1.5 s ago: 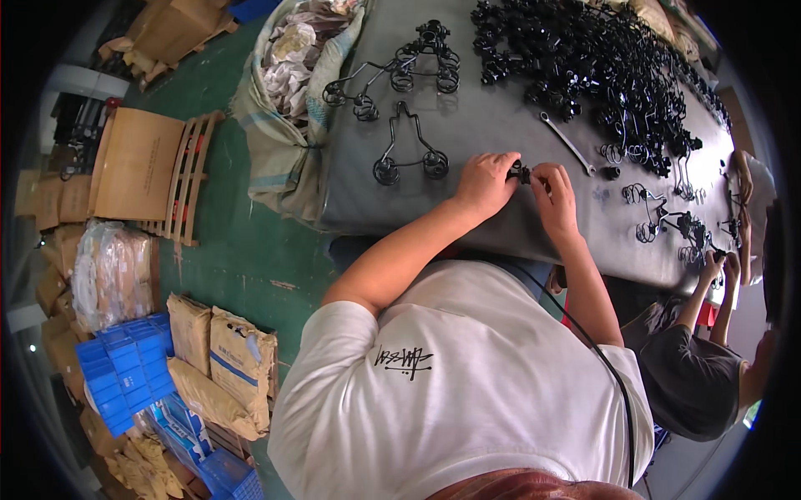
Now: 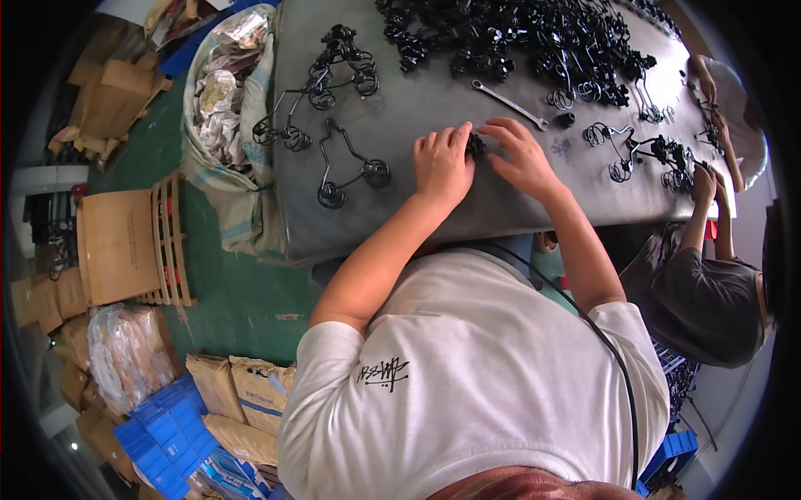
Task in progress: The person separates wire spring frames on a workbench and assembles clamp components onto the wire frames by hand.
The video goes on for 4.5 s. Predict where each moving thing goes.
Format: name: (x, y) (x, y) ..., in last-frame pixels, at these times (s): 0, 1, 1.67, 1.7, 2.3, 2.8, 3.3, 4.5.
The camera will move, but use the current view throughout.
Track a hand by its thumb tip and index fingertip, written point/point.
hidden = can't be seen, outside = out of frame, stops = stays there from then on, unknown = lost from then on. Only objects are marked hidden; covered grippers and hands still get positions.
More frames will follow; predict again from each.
black wire frame with two coil springs: (347, 165) (358, 158) (427, 169) stops
black clamp with bolt: (474, 145) (461, 141) (422, 143) (422, 144) (422, 140) (416, 138) (411, 138) (408, 140)
left hand: (465, 154)/(468, 126) (352, 168)/(338, 155) (412, 168)/(398, 139) (413, 168)/(401, 139) (415, 153)/(406, 156) (415, 157)/(402, 148) (414, 159)/(400, 146) (417, 161)/(406, 131)
right hand: (498, 148)/(490, 130) (475, 145)/(469, 125) (444, 144)/(432, 125) (442, 144)/(429, 125) (434, 142)/(421, 124) (432, 141)/(421, 124) (425, 141)/(416, 124) (515, 147)/(514, 131)

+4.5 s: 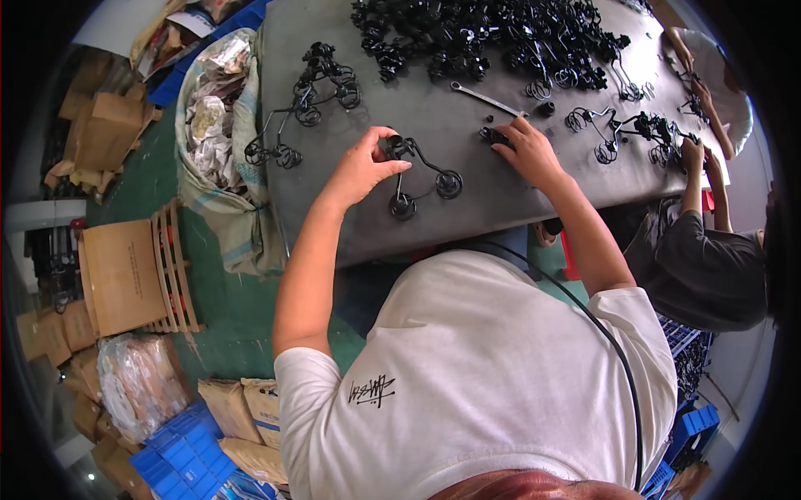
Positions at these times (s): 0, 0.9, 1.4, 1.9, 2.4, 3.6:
black wire frame with two coil springs: (419, 175) (414, 174) (432, 169) (429, 160) (431, 151) (417, 160)
black clamp with bolt: (394, 147) (389, 148) (416, 137) (400, 133) (409, 120) (411, 141)
small black clamp plate: (496, 136) (408, 142) (415, 146) (405, 139) (411, 135) (425, 141)
left hand: (405, 167)/(392, 139) (402, 170)/(391, 140) (424, 157)/(412, 132) (409, 146)/(386, 135) (412, 135)/(393, 131) (355, 182)/(312, 148)
right hand: (499, 142)/(497, 127) (420, 143)/(414, 135) (425, 135)/(423, 131) (416, 126)/(406, 124) (416, 117)/(410, 125) (547, 170)/(543, 154)

